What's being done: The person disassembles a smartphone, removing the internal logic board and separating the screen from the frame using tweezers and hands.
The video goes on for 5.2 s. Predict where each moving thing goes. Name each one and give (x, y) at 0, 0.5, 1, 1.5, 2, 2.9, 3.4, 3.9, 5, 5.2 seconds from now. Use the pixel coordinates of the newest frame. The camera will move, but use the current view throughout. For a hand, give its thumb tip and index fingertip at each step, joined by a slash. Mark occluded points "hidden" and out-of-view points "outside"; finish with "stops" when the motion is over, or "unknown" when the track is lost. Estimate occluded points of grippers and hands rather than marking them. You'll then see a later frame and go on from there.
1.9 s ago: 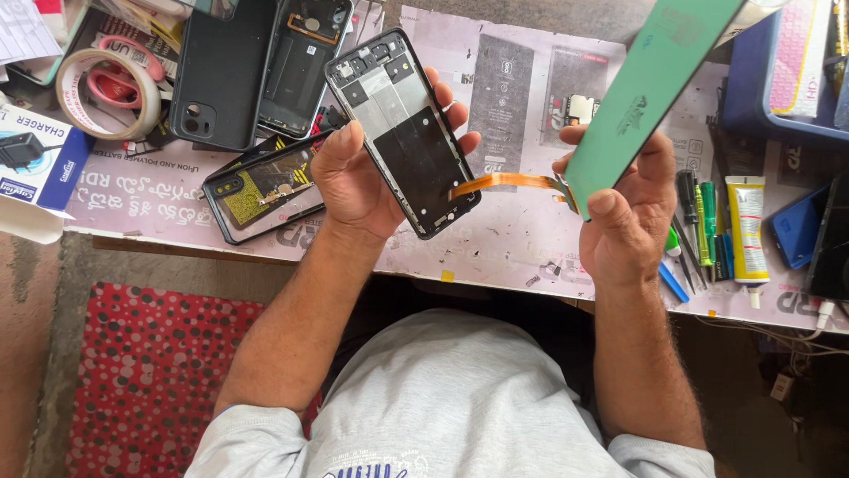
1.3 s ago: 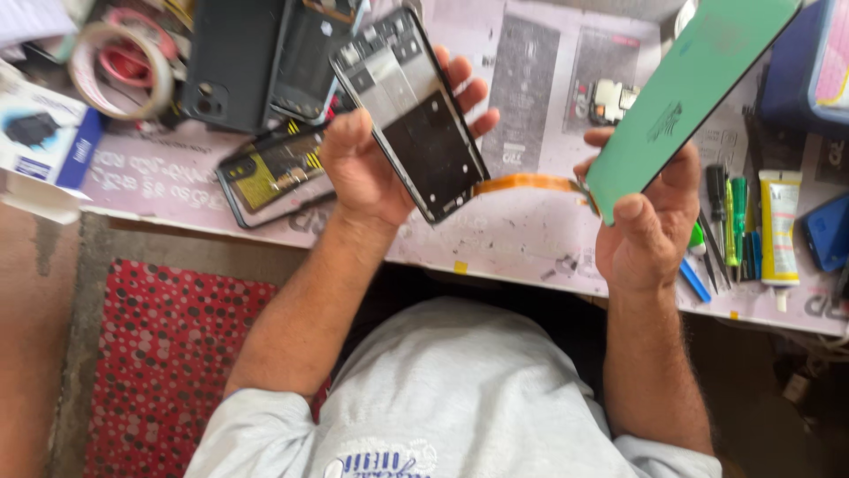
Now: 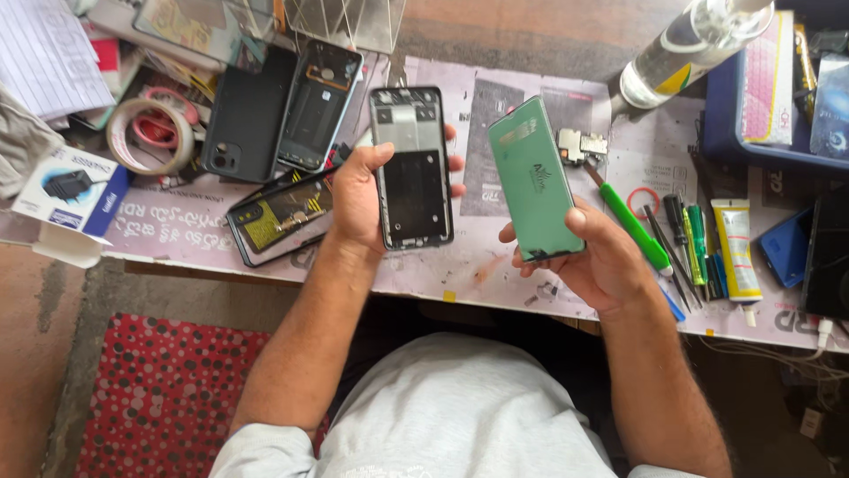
black and silver phone frame: (411, 169) (419, 173) (453, 194) (447, 171) (402, 137) (455, 252) (444, 257) (440, 254) (434, 244) (437, 240)
phone screen with green backing: (536, 179) (523, 204) (508, 218) (508, 218) (508, 218) (508, 218) (508, 218) (504, 212) (481, 208) (488, 207)
left hand: (382, 147)/(436, 120) (402, 167)/(437, 143) (432, 184)/(463, 171) (396, 147)/(439, 136) (411, 164)/(412, 84) (466, 229)/(486, 239) (453, 233)/(479, 241) (448, 230)/(473, 236) (429, 229)/(478, 241) (433, 231)/(481, 242)
right hand: (578, 210)/(520, 202) (547, 228)/(531, 235) (527, 202)/(556, 177) (515, 121)/(504, 122) (477, 177)/(465, 170) (517, 246)/(549, 215) (561, 226)/(550, 223) (531, 218)/(529, 217) (480, 253)/(493, 228) (482, 251)/(498, 218)

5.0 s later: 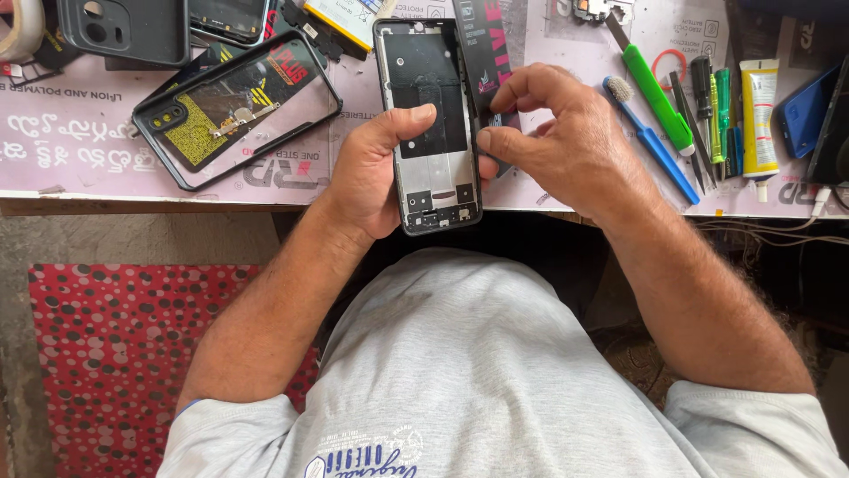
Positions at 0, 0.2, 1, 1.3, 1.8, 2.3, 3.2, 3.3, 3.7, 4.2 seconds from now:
black and silver phone frame: (428, 127) (433, 121) (397, 38) (375, 25) (381, 12) (400, 26) (409, 24) (408, 26) (413, 28) (414, 34)
phone screen with green backing: (488, 73) (498, 71) (566, 29) (585, 15) (575, 37) (541, 11) (497, 15) (494, 15) (494, 14) (489, 11)
left hand: (422, 106)/(483, 121) (430, 108)/(488, 122) outside (293, 3)/outside (320, 11)/outside (376, 62)/(423, 4) (410, 82)/outside (412, 87)/outside (423, 96)/(416, 3) (433, 109)/(420, 8)
right hand: (484, 137)/(499, 104) (487, 134)/(506, 88) (550, 131)/(584, 8) (556, 124)/(607, 9) (551, 137)/(606, 19) (524, 134)/(566, 5) (492, 128)/(521, 2) (493, 128)/(519, 2) (497, 127)/outside (488, 132)/outside

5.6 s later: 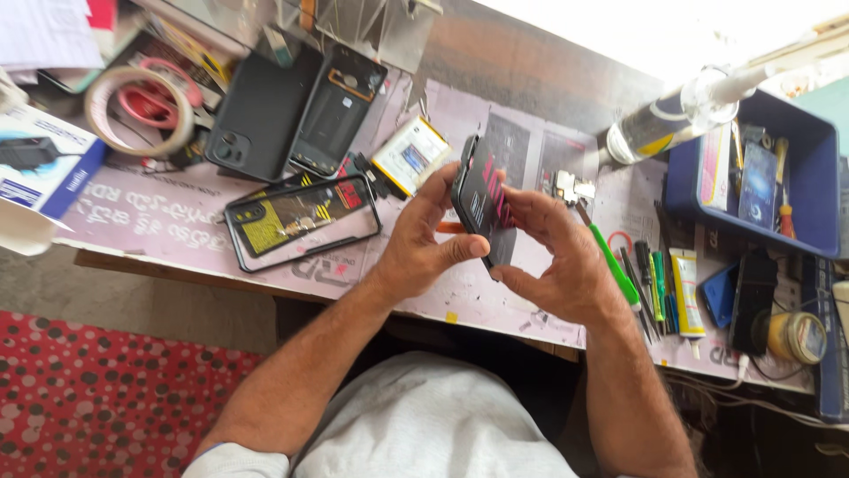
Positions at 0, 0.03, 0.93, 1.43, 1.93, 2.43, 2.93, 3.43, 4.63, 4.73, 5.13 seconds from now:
black and silver phone frame: (474, 206) (474, 205) (475, 207) (458, 204) (457, 214) (466, 203) (460, 200) (464, 202) (511, 247) stops
phone screen with green backing: (490, 207) (490, 207) (480, 205) (460, 203) (458, 212) (467, 201) (460, 200) (462, 204) (513, 253) stops
left hand: (486, 249)/(481, 169) (487, 248)/(481, 168) (474, 245)/(480, 172) (414, 204)/(461, 164) (417, 215)/(467, 179) (435, 209)/(467, 167) (448, 212)/(452, 177) (457, 222)/(460, 173) (516, 254)/(519, 235) (512, 258)/(517, 242) (509, 262)/(515, 243)
right hand: (493, 275)/(511, 190) (493, 275)/(510, 191) (493, 269)/(505, 199) (525, 292)/(528, 219) (511, 296)/(513, 231) (524, 275)/(516, 227) (503, 276)/(506, 244) (501, 278)/(502, 254) (543, 234)/(540, 213) (543, 234)/(540, 218) (543, 238)/(538, 228)

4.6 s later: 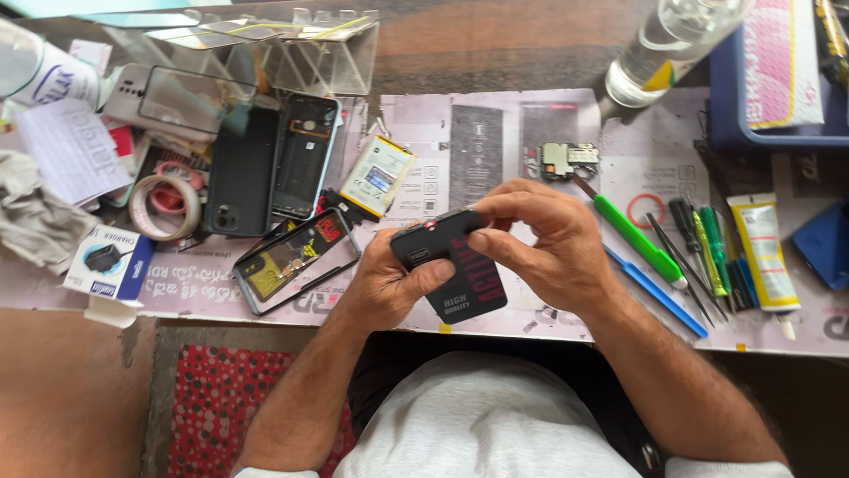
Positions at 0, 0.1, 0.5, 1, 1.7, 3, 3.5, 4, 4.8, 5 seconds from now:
black and silver phone frame: (446, 262) (447, 263) (448, 264) (437, 222) (424, 214) (405, 220) (406, 233) (387, 243) (419, 242) (449, 236)
phone screen with green backing: (450, 267) (451, 268) (452, 269) (439, 221) (425, 213) (403, 222) (402, 235) (385, 246) (416, 247) (446, 240)
left hand: (448, 269)/(465, 245) (449, 272)/(465, 251) (452, 276)/(466, 253) (423, 213)/(432, 190) (405, 189)/(414, 183) (382, 229)/(389, 200) (381, 241)/(407, 208) (378, 255)/(381, 214) (404, 257)/(409, 227) (422, 251)/(451, 246)
right hand: (474, 242)/(471, 220) (469, 243)/(469, 226) (471, 246)/(472, 236) (483, 243)/(476, 203) (473, 258)/(470, 204) (446, 278)/(462, 237) (444, 291)/(455, 248) (447, 289)/(474, 252) (469, 274)/(491, 266) (489, 258)/(503, 244)

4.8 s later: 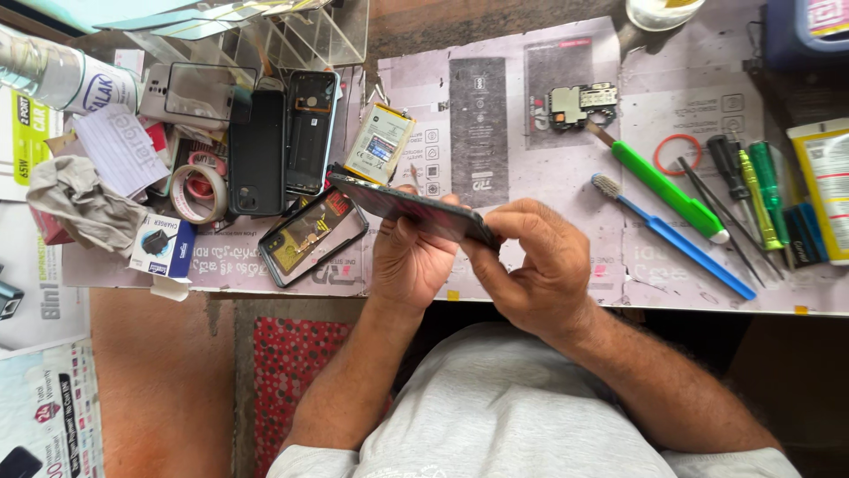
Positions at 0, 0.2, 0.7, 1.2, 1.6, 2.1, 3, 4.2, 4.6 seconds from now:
black and silver phone frame: (414, 208) (441, 200) (458, 247) (457, 249) (456, 246) (436, 238) (440, 219) (426, 175) (428, 181)
phone screen with green backing: (411, 214) (439, 204) (458, 251) (458, 259) (456, 255) (436, 245) (440, 224) (426, 177) (431, 182)
left hand: (403, 225)/(410, 195) (419, 217)/(453, 210) (432, 266)/(414, 212) (438, 258)/(432, 238) (439, 258)/(433, 236) (427, 248)/(415, 225) (429, 230)/(417, 206) (415, 188)/(425, 194) (429, 187)/(433, 192)
right hand: (464, 238)/(481, 227) (482, 219)/(492, 203) (477, 263)/(476, 240) (464, 266)/(476, 242) (461, 269)/(475, 243) (465, 257)/(469, 231) (462, 240)/(467, 202) (472, 231)/(454, 233) (454, 260)/(467, 191)

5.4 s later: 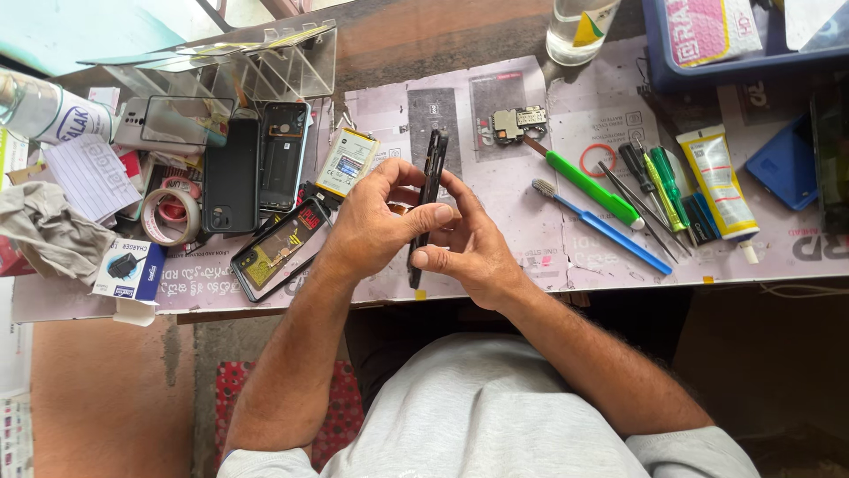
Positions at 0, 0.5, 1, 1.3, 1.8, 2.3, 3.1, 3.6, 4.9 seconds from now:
black and silver phone frame: (426, 208) (451, 219) (472, 213) (465, 215) (460, 220) (461, 220) (464, 222) (456, 214) (414, 150)
phone screen with green backing: (432, 210) (456, 223) (473, 216) (466, 217) (461, 222) (464, 223) (474, 237) (467, 229) (448, 230)
left hand: (448, 211)/(427, 184) (481, 248)/(437, 204) (460, 286)/(398, 217) (449, 294)/(417, 246) (437, 291)/(418, 248) (437, 295)/(421, 252) (428, 295)/(416, 257) (422, 281)/(391, 226) (382, 240)/(332, 195)
right hand: (419, 259)/(437, 175) (523, 208)/(429, 191) (570, 219)/(456, 172) (562, 225)/(454, 180) (552, 221)/(445, 179) (545, 218)/(459, 171) (502, 231)/(451, 181) (484, 230)/(436, 178) (471, 226)/(431, 196)

